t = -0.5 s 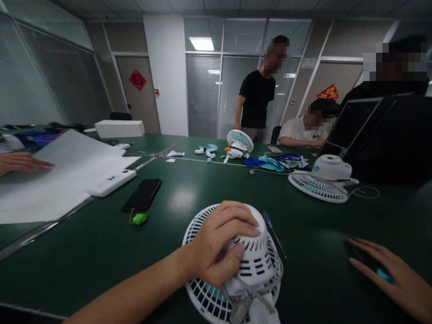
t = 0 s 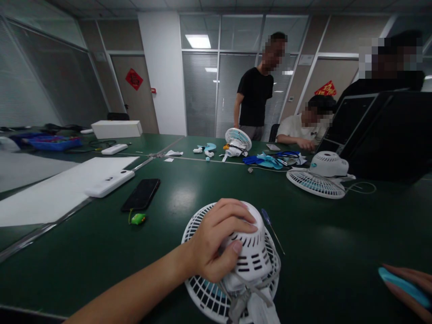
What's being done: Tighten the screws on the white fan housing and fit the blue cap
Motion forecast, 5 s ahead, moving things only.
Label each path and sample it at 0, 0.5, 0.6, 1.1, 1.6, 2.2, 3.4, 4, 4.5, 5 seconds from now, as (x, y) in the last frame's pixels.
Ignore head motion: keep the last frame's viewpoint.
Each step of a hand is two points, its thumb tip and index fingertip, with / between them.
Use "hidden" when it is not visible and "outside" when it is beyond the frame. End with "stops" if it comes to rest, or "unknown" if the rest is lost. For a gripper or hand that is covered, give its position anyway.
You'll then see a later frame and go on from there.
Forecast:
blue oval cap: (353, 245) (318, 214) (294, 209) (245, 213) (245, 216) (244, 219) (246, 219) (247, 219) (248, 219) (246, 213)
left hand: (242, 249)/(261, 237) (247, 251)/(246, 200) (250, 250)/(240, 192) (250, 251)/(238, 189) (252, 255)/(241, 192) (254, 260)/(243, 194) (254, 261)/(249, 199) (252, 257)/(252, 202) (255, 256)/(250, 199) (251, 255)/(242, 190)

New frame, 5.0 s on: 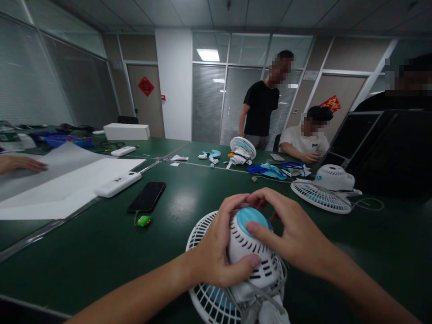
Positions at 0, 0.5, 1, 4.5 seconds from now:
white desk fan: (236, 268) (245, 276) outside hidden
blue oval cap: (252, 221) (270, 252) outside hidden
left hand: (258, 264)/(250, 198) (222, 204)/(228, 181) (250, 238)/(253, 222) (253, 257)/(257, 247)
right hand: (245, 223)/(247, 207) (261, 306)/(246, 235) outside/(422, 282) (424, 213)/outside

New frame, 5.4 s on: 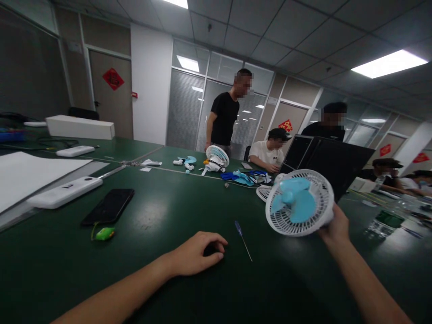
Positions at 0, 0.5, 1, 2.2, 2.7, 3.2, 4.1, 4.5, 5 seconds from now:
white desk fan: (300, 203) (292, 209) (258, 233) (209, 260) stops
left hand: (223, 257)/(229, 247) (222, 256)/(228, 245) (202, 204)/(206, 202) (201, 209)/(209, 212) (202, 212)/(208, 213) unknown
right hand: (325, 200)/(317, 197) (290, 211)/(279, 201) (275, 197)/(264, 191) unknown

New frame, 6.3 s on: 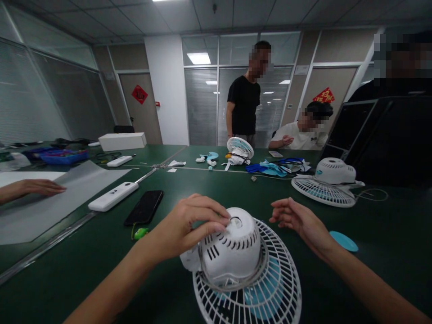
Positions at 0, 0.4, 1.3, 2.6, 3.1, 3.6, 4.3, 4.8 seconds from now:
white desk fan: (243, 265) (244, 268) (245, 271) (255, 258) (257, 250) (236, 239) stops
blue-handled screwdriver: hidden hidden (271, 179) (239, 176) (244, 169) (220, 170) (225, 167) (218, 168)
left hand: (226, 231)/(231, 233) (241, 267)/(229, 234) (240, 277)/(228, 236) (244, 238)/(246, 189) (262, 230)/(251, 198) (235, 218)/(231, 191) (236, 218)/(229, 188) (238, 219)/(231, 193)
right hand: (284, 196)/(271, 206) (267, 220)/(271, 222) (274, 152)/(272, 143) (238, 175)/(231, 155) (241, 169)/(241, 145) (218, 169)/(214, 145) (219, 159)/(222, 148) (218, 161)/(210, 143)

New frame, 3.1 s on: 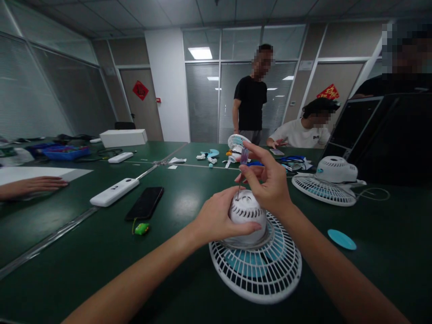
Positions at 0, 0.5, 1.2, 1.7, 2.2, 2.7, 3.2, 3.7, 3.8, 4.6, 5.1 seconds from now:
white desk fan: (254, 247) (234, 237) stops
blue-handled screwdriver: (242, 167) (214, 171) (212, 170) (202, 173) (205, 177) (206, 177) (222, 174) (226, 175) (227, 176) (227, 177) (241, 178)
left hand: (259, 227)/(249, 196) (233, 215)/(229, 189) (234, 216)/(228, 186) (236, 216)/(229, 190) (237, 216)/(229, 190) (237, 217)/(230, 189) (236, 217)/(225, 187) (235, 216)/(221, 190) stops
right hand: (239, 167)/(240, 143) (216, 166)/(212, 142) (216, 157)/(220, 145) (216, 159)/(208, 140) (218, 162)/(207, 141) (219, 159)/(213, 144) (223, 156)/(219, 143) (226, 154)/(223, 145) (229, 153)/(222, 143) (225, 153)/(227, 149) (229, 155)/(219, 142)

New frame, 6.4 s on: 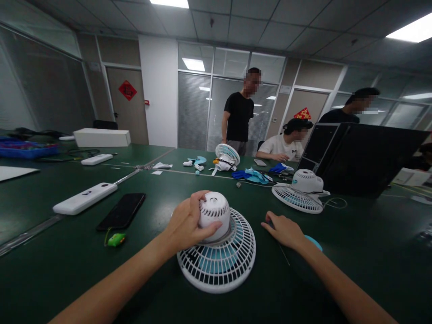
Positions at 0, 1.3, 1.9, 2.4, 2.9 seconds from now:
blue-handled screwdriver: (277, 239) (263, 250) stops
blue oval cap: (314, 243) (220, 188) (207, 199) (207, 200) (215, 200)
left hand: (218, 221)/(209, 195) (223, 223)/(210, 193) (223, 223)/(208, 192) (221, 218)/(214, 193) (218, 194)/(216, 198)
right hand: (263, 224)/(267, 224) (224, 198)/(218, 181) (214, 204)/(202, 187) (217, 199)/(204, 191) (224, 197)/(214, 180)

